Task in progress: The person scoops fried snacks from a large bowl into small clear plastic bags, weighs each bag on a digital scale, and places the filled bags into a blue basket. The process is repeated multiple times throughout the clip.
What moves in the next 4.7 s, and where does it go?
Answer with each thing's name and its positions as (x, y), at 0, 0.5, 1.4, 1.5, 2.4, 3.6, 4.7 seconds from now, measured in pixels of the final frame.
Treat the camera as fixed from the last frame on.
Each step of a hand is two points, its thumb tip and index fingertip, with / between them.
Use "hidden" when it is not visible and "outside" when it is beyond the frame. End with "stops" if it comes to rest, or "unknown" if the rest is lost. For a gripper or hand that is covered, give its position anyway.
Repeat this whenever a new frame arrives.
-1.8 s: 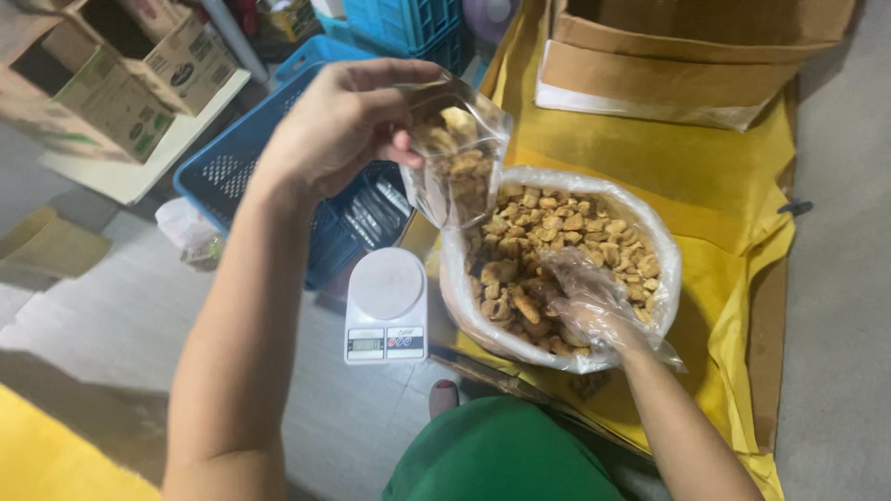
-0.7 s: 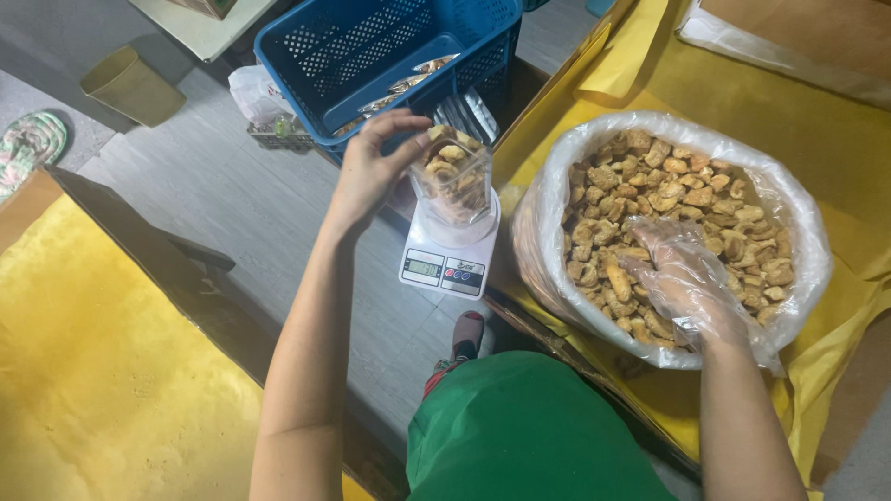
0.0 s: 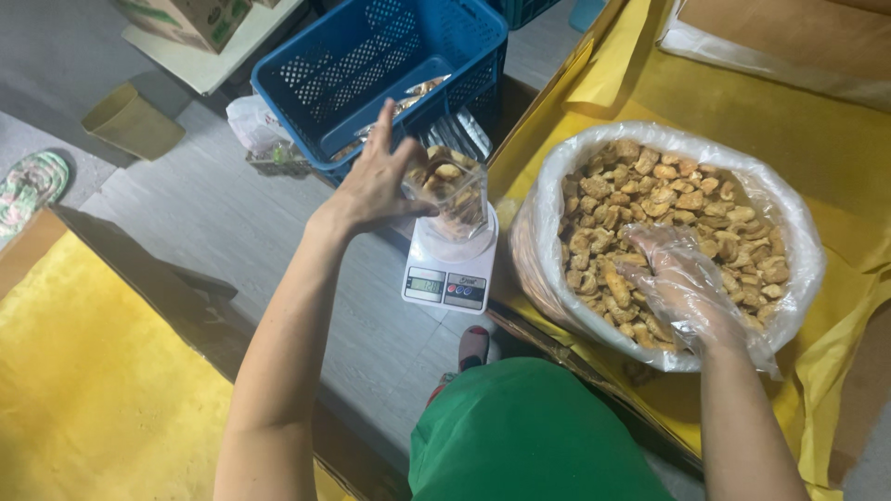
clear plastic pouch of snacks: (450, 191) (483, 150) (728, 214) (746, 220) (715, 349) (706, 413) (370, 18)
left hand: (431, 213)/(424, 161) (459, 103)/(460, 96) (801, 197)/(775, 158) (819, 197)/(791, 147) (707, 250)/(689, 245) (599, 285)/(593, 278) (401, 68)/(414, 34)
right hand: (622, 270)/(625, 239) (655, 242)/(657, 214) (784, 174)/(771, 157) (804, 178)/(797, 134) (746, 251)/(706, 243) (726, 309)/(686, 292) (435, 47)/(422, 29)

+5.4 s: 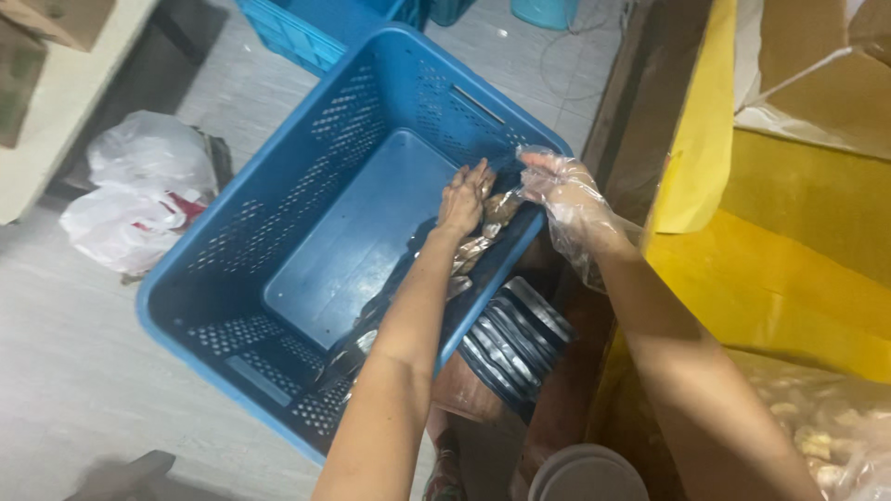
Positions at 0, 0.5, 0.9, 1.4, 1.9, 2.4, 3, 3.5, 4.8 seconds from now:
clear plastic pouch with silver back: hidden hidden hidden hidden hidden (533, 394) outside outside outside
left hand: (485, 185)/(485, 157) (422, 215)/(431, 231) (385, 238)/(384, 266) (367, 245)/(359, 254) (472, 333)/(467, 320) (531, 417)/(533, 412) outside outside outside
right hand: (524, 177)/(520, 158) (524, 190)/(516, 174) (518, 198)/(513, 183) (533, 215)/(524, 198) (595, 276)/(579, 254) outside outside outside outside

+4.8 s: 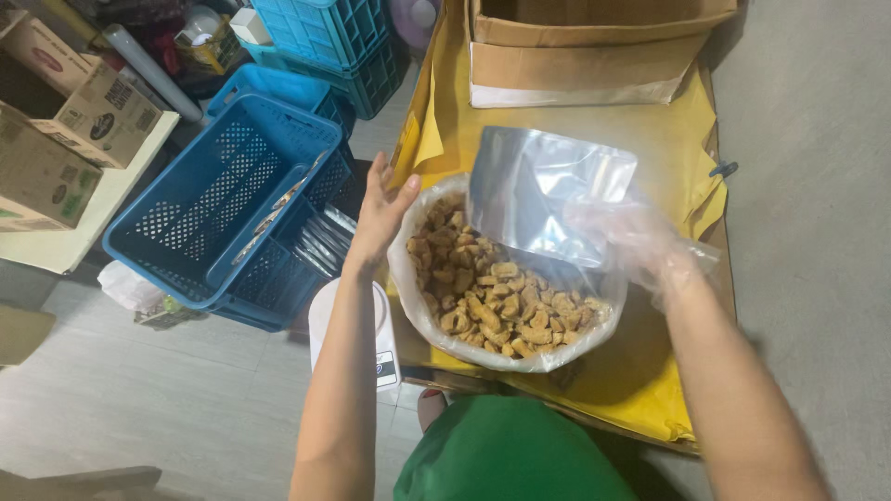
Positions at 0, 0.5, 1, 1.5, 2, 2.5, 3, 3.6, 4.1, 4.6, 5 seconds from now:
clear plastic pouch with silver back: (548, 195) (532, 201) (545, 192) (537, 206) (533, 205) (540, 210) (552, 204) (536, 191) (522, 152) (397, 138) (398, 124)
left hand: (421, 179)/(392, 151) (446, 203)/(444, 195) (439, 198)/(451, 185) (457, 202)/(449, 177) (468, 198)/(449, 195) (453, 197)/(459, 202) (452, 213)/(461, 213) (492, 204)/(491, 185) (467, 152)/(502, 124) (356, 167)/(381, 104) (359, 151)/(381, 88)
right hand: (573, 219)/(569, 201) (597, 210)/(591, 197) (617, 208)/(603, 194) (590, 211)/(586, 202) (589, 212)/(587, 204) (591, 214)/(599, 204) (625, 200)/(621, 185) (529, 186)/(533, 181) (520, 134)/(508, 123) (500, 201)/(512, 186) (487, 246)/(473, 200)

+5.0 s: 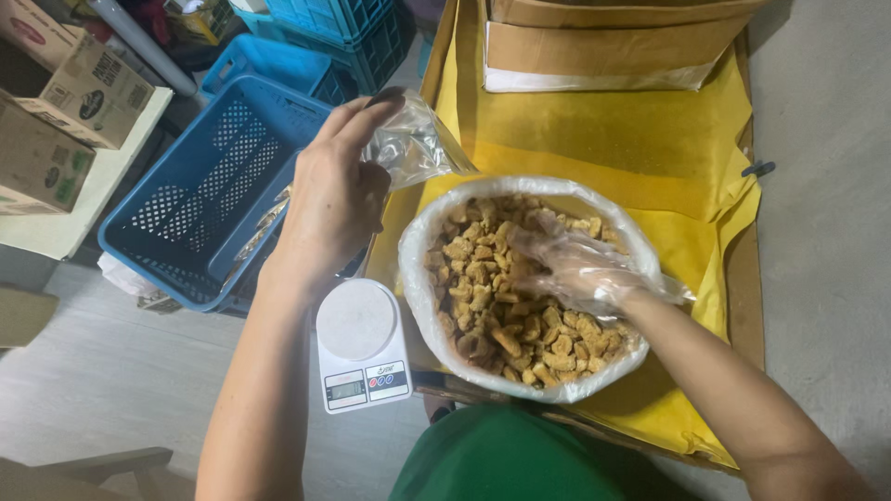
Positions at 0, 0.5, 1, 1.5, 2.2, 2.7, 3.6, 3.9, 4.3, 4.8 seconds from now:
clear plastic pouch with silver back: (415, 143) (413, 159) (464, 197) (437, 215) (460, 232) (547, 266) (551, 244) (558, 223) (513, 201) (497, 205)
handful of fried snacks: hidden hidden hidden hidden (536, 269) (649, 144) (548, 273) (552, 258) (513, 240) (498, 242)
left hand: (368, 174)/(395, 101) (376, 191)/(407, 119) (418, 212)/(461, 154) (384, 225)/(426, 167) (412, 236)/(453, 172) (554, 228)/(564, 183) (582, 194)/(585, 156) (533, 183)/(549, 131) (484, 169)/(492, 107) (467, 184)/(472, 120)
right hand: (510, 265)/(496, 212) (468, 286)/(473, 253) (495, 280)/(494, 236) (523, 297)/(489, 256) (525, 256)/(515, 254) (649, 113)/(645, 83) (611, 104)/(621, 72) (661, 162)/(638, 124) (543, 321)/(539, 252) (569, 366)/(533, 285)

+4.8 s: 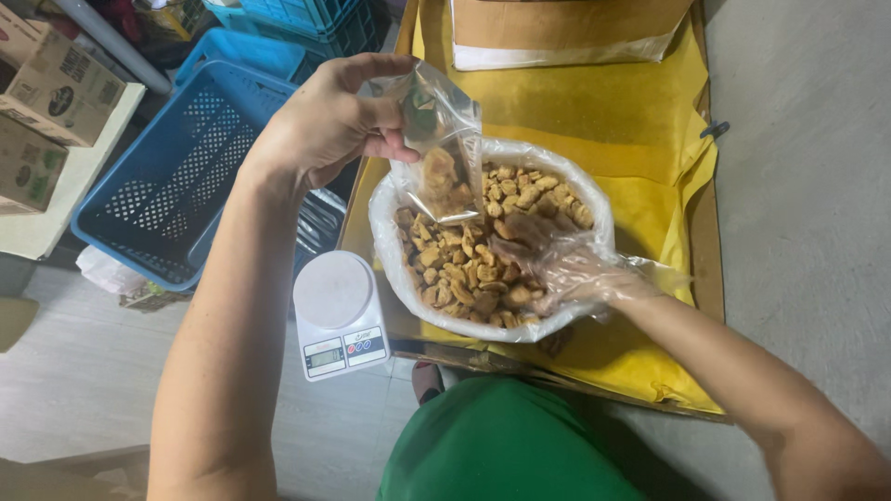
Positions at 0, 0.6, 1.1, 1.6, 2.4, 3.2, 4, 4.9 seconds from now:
clear plastic pouch with silver back: (439, 145) (433, 144) (431, 149) (431, 149) (496, 177) (497, 132) (456, 148) (459, 151)
handful of fried snacks: hidden hidden hidden (504, 242) (520, 102) (492, 121) hidden hidden
left hand: (405, 119)/(411, 66) (403, 117)/(403, 63) (400, 126)/(405, 71) (395, 131)/(400, 69) (490, 133)/(501, 100) (484, 106)/(498, 71) (429, 131)/(435, 83) (447, 144)/(453, 85)
right hand: (527, 312)/(489, 238) (500, 282)/(469, 230) (483, 237)/(476, 214) (478, 237)/(470, 216) (486, 79)/(477, 63) (621, 86)/(584, 25) (508, 261)/(501, 236) (541, 180)/(531, 154)

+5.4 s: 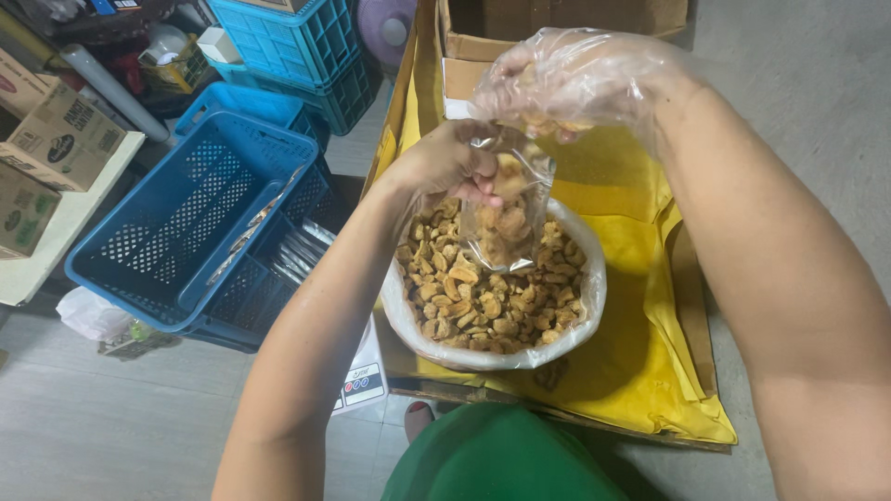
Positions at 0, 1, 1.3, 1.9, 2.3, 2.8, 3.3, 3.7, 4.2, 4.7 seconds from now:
clear plastic pouch with silver back: (504, 202) (460, 189) (451, 194) (476, 194) (494, 211) (473, 189) (314, 194) (306, 306) (293, 310) (273, 319)
left hand: (491, 173)/(498, 138) (436, 172)/(474, 141) (430, 180)/(453, 151) (451, 183)/(481, 141) (477, 188)/(507, 149) (453, 159)/(474, 127) (253, 197)/(265, 144) (270, 305)/(264, 277) (246, 298)/(253, 295) (254, 342)/(152, 289)
right hand: (475, 115)/(482, 107) (543, 226)/(534, 205) (503, 219)/(484, 227) (517, 278)/(498, 272) (550, 171)/(538, 140) (547, 122)/(543, 98) (500, 261)/(489, 226) (485, 279)/(475, 245) (495, 264)/(489, 242) (500, 283)/(496, 262)

